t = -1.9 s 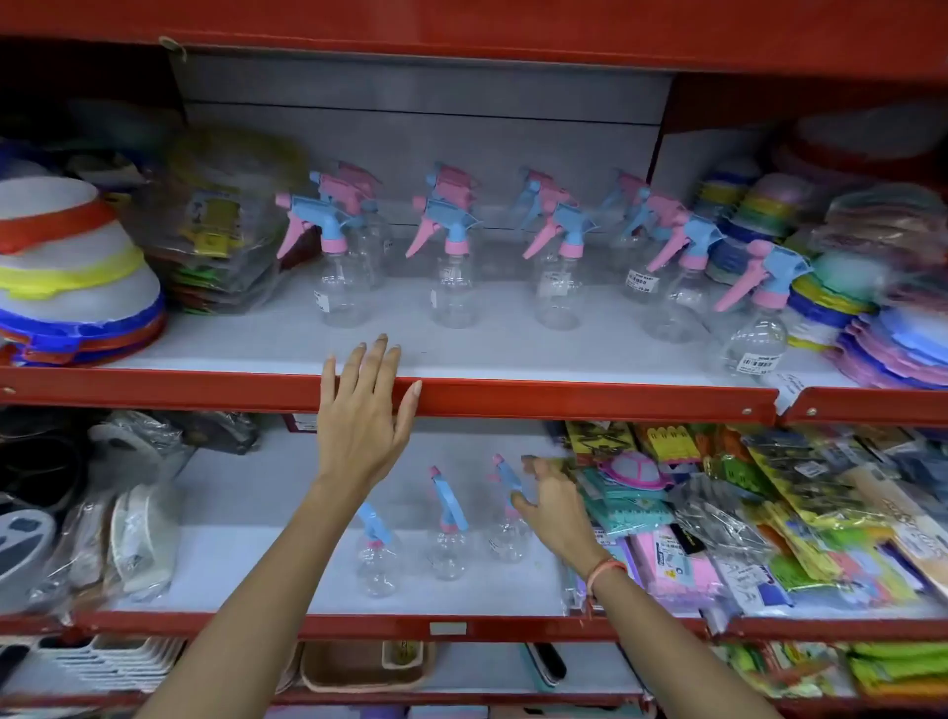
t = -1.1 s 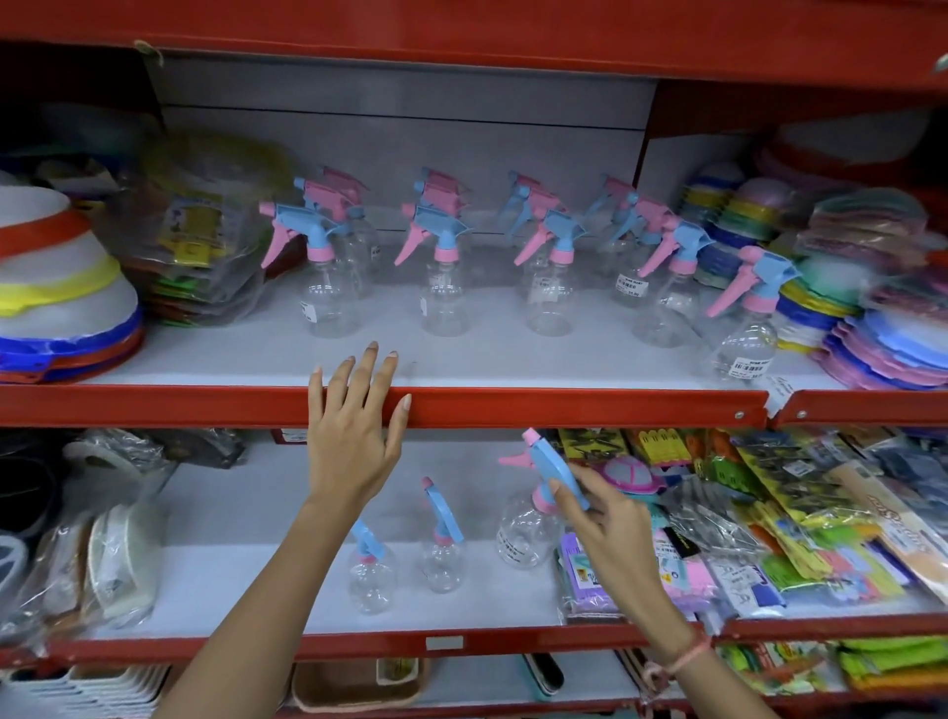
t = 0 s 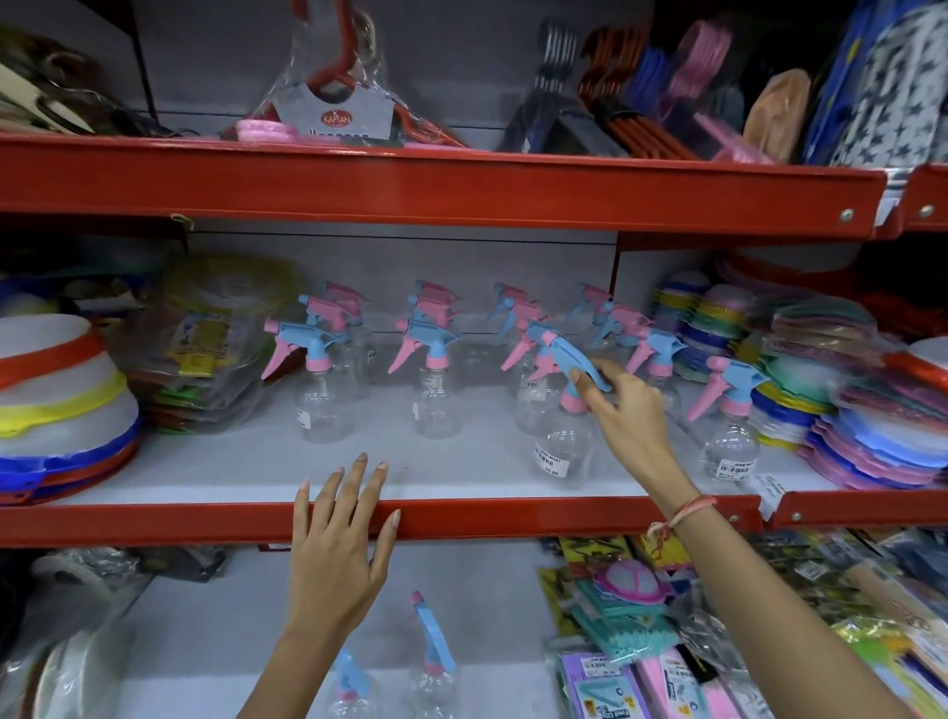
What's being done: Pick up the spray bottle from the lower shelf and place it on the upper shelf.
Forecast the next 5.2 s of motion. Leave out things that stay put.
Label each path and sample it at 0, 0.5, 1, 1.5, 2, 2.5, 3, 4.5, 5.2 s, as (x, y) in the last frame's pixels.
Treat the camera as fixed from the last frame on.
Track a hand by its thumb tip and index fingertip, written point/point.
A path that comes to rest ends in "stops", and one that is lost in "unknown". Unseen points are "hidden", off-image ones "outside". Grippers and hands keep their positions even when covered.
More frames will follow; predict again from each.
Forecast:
clear spray bottle with blue and pink trigger: (432, 669) (432, 669) (432, 669) (432, 669) (432, 669) (421, 671) (416, 546) (434, 423) (425, 420)
left hand: (392, 514)/(380, 472) (394, 515)/(379, 470) (394, 514)/(377, 470) (395, 510)/(378, 466) (345, 507)/(330, 465) (340, 515)/(335, 471) (342, 520)/(338, 475) (343, 518)/(339, 472) (324, 514)/(315, 463)
right hand: (578, 369)/(576, 365) (536, 429)/(595, 384) (558, 469)/(580, 408) (568, 452)/(603, 393) (442, 622)/(445, 591) (424, 657)/(428, 640) (441, 532)/(448, 531) (423, 467)/(448, 410) (433, 466)/(446, 427)

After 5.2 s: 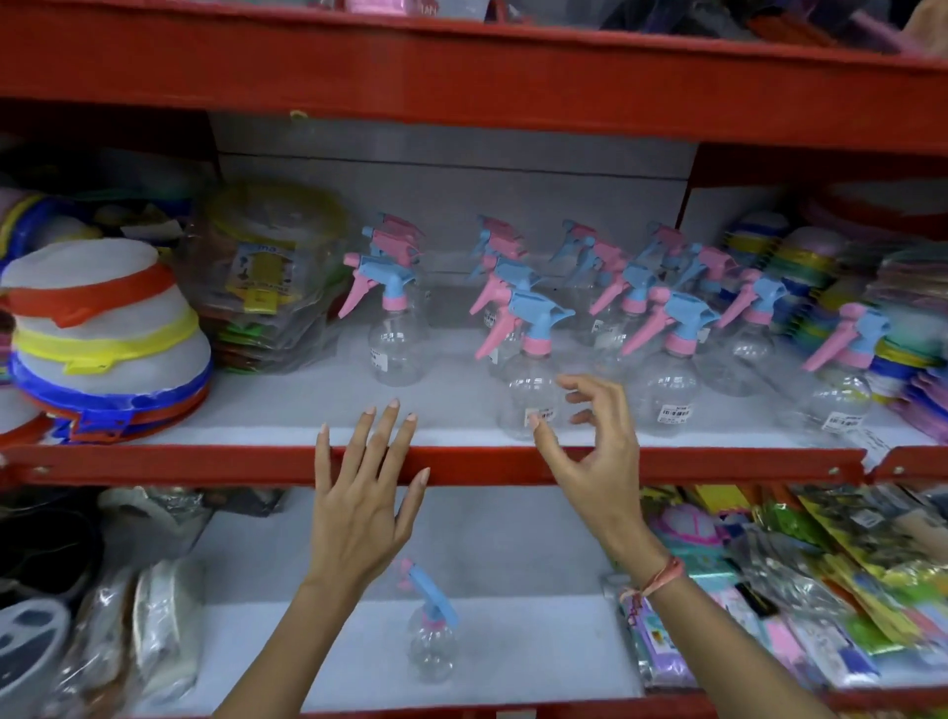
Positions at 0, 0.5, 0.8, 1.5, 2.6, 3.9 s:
clear spray bottle with blue and pink trigger: (432, 630) (429, 635) (420, 631) (410, 405) (393, 371) (388, 371)
left hand: (420, 466)/(405, 413) (344, 467)/(334, 419) (343, 468)/(336, 418) (346, 478)/(340, 426) (347, 477)/(338, 422) (574, 478)/(579, 460)
right hand: (540, 419)/(557, 380) (416, 616)/(431, 584) (409, 615)/(419, 599) (412, 389)/(421, 388) (362, 420)/(421, 367) (710, 426)/(698, 411)

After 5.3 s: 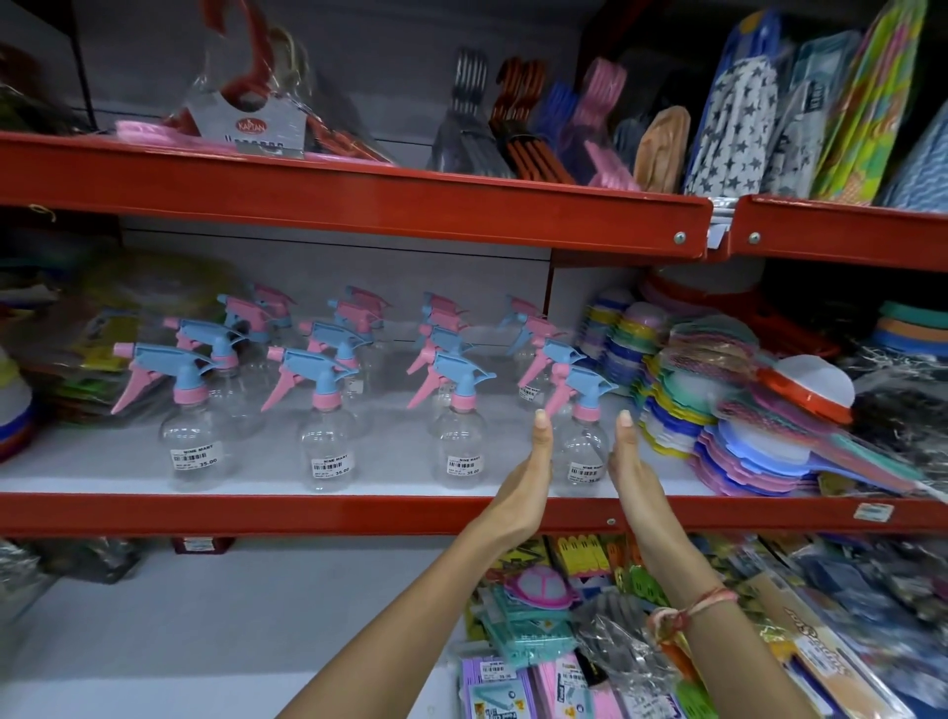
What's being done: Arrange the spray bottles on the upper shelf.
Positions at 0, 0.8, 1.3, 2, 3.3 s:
left hand: (547, 416)/(548, 420) (411, 400)/(431, 414) (397, 401)/(429, 421) (239, 416)/(279, 419) (67, 413)/(129, 417)
right hand: (625, 412)/(605, 417) (477, 418)/(477, 418) (464, 424)/(466, 422) (357, 421)/(361, 425) (169, 421)/(197, 442)

